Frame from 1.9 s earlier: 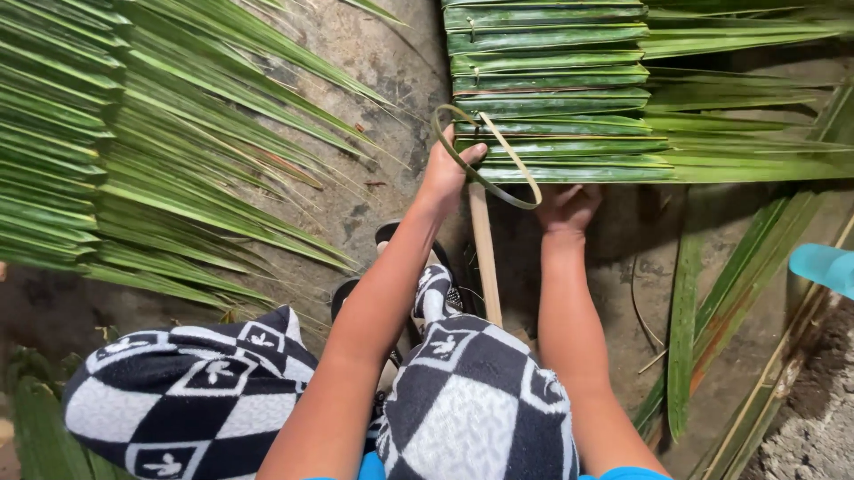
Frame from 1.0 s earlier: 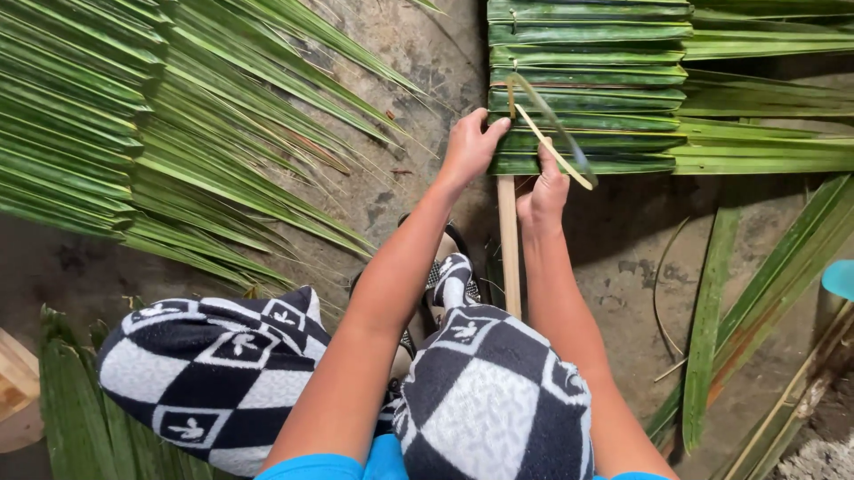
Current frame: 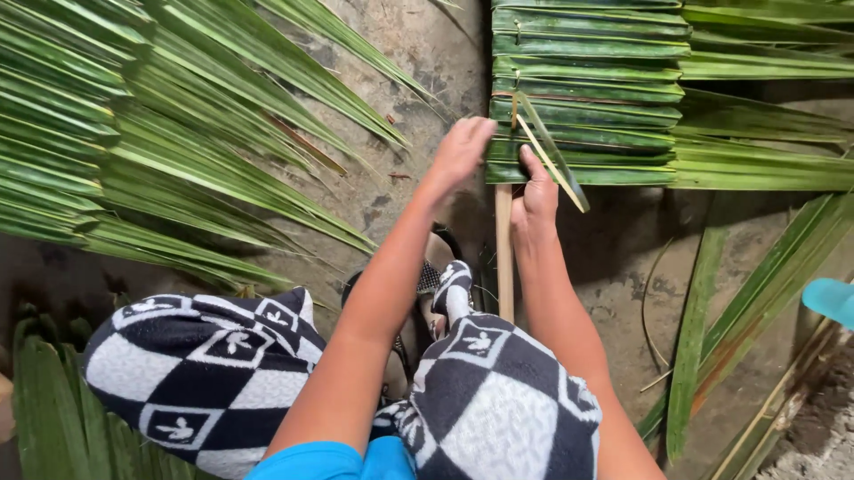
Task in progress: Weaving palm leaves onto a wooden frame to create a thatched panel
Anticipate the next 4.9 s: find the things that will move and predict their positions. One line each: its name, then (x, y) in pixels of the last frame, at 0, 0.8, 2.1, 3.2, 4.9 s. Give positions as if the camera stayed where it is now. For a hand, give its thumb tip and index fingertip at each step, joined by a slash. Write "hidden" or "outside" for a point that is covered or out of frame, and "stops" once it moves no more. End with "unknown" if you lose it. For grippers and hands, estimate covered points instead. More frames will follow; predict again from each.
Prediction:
palm thatch panel on wooden stick: (621, 97) (619, 89) (630, 92) (628, 90) (640, 68)
thin binding strip: (571, 187) (649, 132) (643, 136) (656, 139) hidden
left hand: (500, 127)/(494, 133) (492, 149)/(501, 147) (509, 137)/(518, 142) (526, 134)/(531, 149) unknown
right hand: (524, 148)/(523, 151) (533, 142)/(531, 145) (540, 136)/(537, 143) (541, 136)/(538, 138) (535, 142)/(528, 140)

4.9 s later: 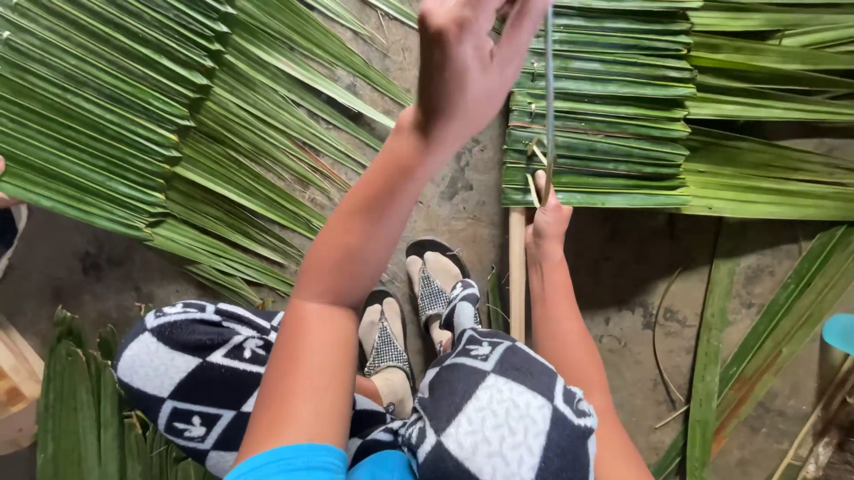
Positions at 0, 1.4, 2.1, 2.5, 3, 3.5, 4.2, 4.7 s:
thin binding strip: hidden (554, 61) (556, 73) (568, 71) (568, 71) (552, 69) (604, 58) (582, 68)
right hand: (542, 178)/(536, 176) (544, 164)/(546, 167) (542, 167)/(544, 169) (541, 173)/(532, 171) (538, 176)/(529, 175) (538, 171)/(522, 181) (549, 176)/(518, 183) (656, 191)/(662, 203)

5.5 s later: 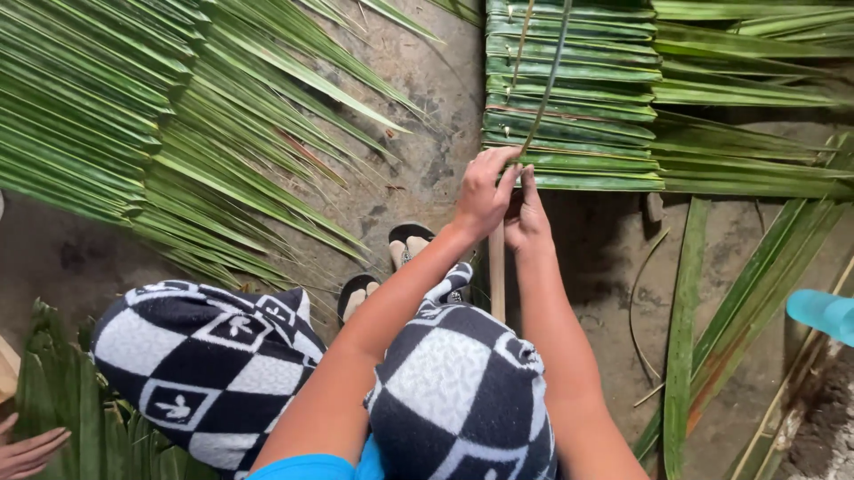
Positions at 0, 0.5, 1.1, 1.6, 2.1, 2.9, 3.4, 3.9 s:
palm thatch panel on wooden stick: (600, 101) (599, 105) (622, 105) (600, 97) (602, 88) (515, 123) stops
thin binding strip: (554, 69) (531, 62) (549, 52) (455, 56) (474, 63) (499, 107) stops
long green palm leaves: hidden hidden hidden hidden hidden (240, 355) (179, 462) (121, 453)
left hand: (518, 168)/(519, 150) (501, 170)/(502, 195) (523, 169)/(526, 194) (496, 156)/(506, 174) (497, 156)/(495, 179) (277, 363)/(257, 339) (222, 405)/(224, 400) (125, 331)/(134, 325)
right hand: (530, 175)/(514, 175) (517, 171)/(498, 173) (532, 180)/(512, 184) (520, 152)/(500, 161) (509, 154)/(494, 165) (583, 191)/(566, 202) (562, 150)/(557, 156) (394, 281)/(387, 265)

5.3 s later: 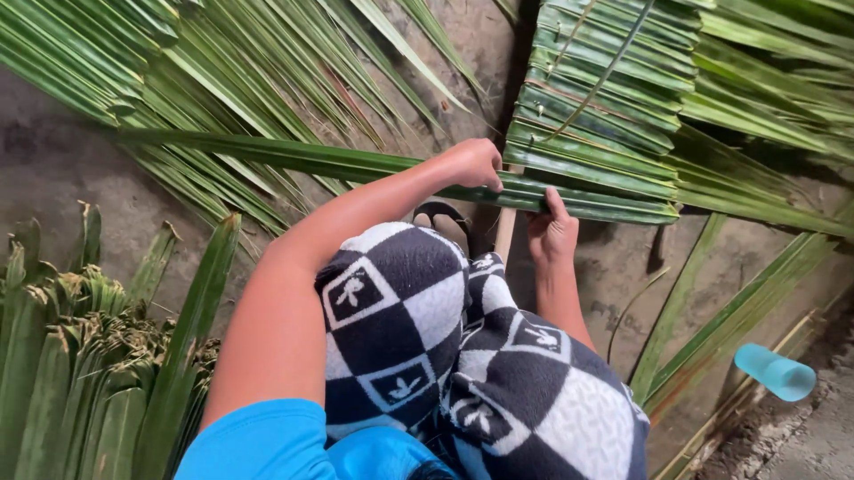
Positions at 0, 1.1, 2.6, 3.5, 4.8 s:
long green palm leaves: (447, 180) (460, 178) (469, 177) (485, 189) (602, 196)
left hand: (500, 187)/(497, 179) (517, 165)/(494, 167) (504, 162)/(501, 166) (532, 175)/(524, 170) (510, 193)/(503, 192)
right hand: (549, 190)/(547, 192) (543, 184)/(547, 182) (510, 176)/(508, 180) (546, 186)/(522, 192) (544, 174)/(554, 170)

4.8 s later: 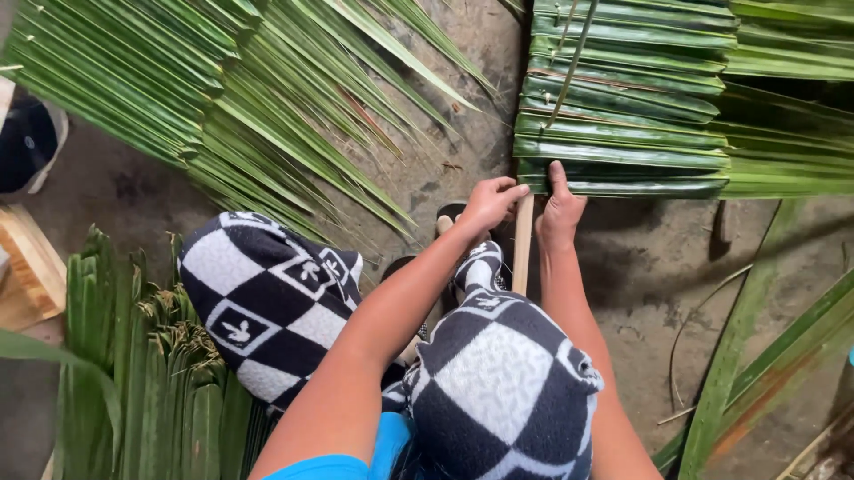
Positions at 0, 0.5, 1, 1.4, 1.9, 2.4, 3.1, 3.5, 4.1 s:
palm thatch panel on wooden stick: (657, 88) (657, 88) (657, 88) (647, 103) (641, 99) (647, 95) (643, 97) stops
long green palm leaves: (621, 181) (632, 207) (633, 197) (629, 182) (624, 175) (628, 185) (628, 171) (627, 173) (616, 171)
left hand: (526, 189)/(522, 190) (510, 181)/(510, 180) (504, 173)/(506, 175) (520, 158)/(510, 176) (531, 151)/(522, 158) (510, 171)/(507, 175) (538, 153)/(528, 155) (537, 150)/(522, 149) (538, 141)/(531, 136)
right hand: (555, 166)/(567, 162) (549, 173)/(557, 171) (540, 176)/(550, 168) (542, 157)/(547, 154) (544, 157)/(544, 164) (558, 174)/(554, 186) (573, 164)/(559, 178) (549, 148)/(546, 155) (635, 174)/(634, 194)

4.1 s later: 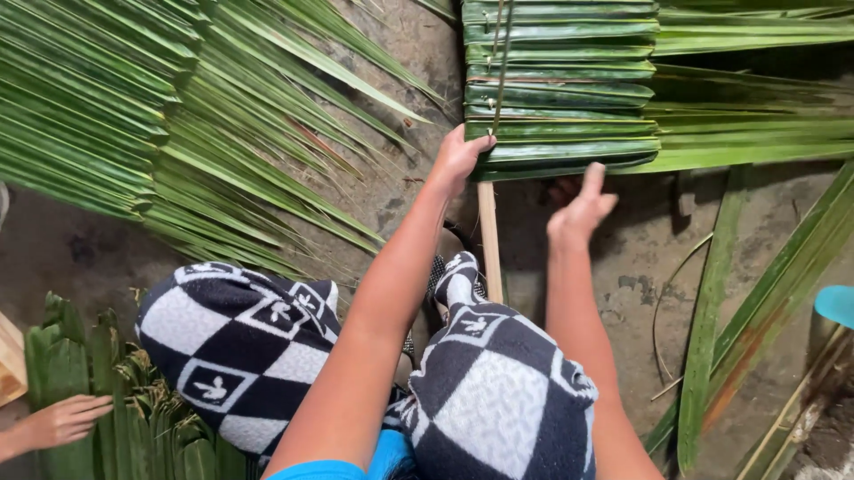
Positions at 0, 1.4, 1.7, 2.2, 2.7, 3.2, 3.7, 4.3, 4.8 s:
palm thatch panel on wooden stick: (594, 77) (596, 85) (601, 85) (599, 83) (605, 81) (616, 87) (616, 84) (614, 90) (608, 89)
long green palm leaves: (580, 160) (585, 159) (591, 158) (590, 158) (594, 158) (604, 162) (602, 162) (600, 174) (595, 173)
left hand: (499, 138)/(492, 134) (504, 140)/(495, 133) (504, 140)/(495, 134) (504, 140)/(495, 139) (468, 110)/(470, 108) (509, 149)/(497, 140) (509, 162)/(502, 162) (509, 157)/(499, 159) (503, 159)/(493, 165)
right hand: (601, 159)/(604, 178) (525, 148)/(520, 150) (518, 145)/(510, 151) (511, 141)/(510, 146) (517, 140)/(515, 150) (521, 148)/(512, 156) (519, 154)/(515, 163) (540, 172)/(540, 183) (544, 157)/(524, 166)

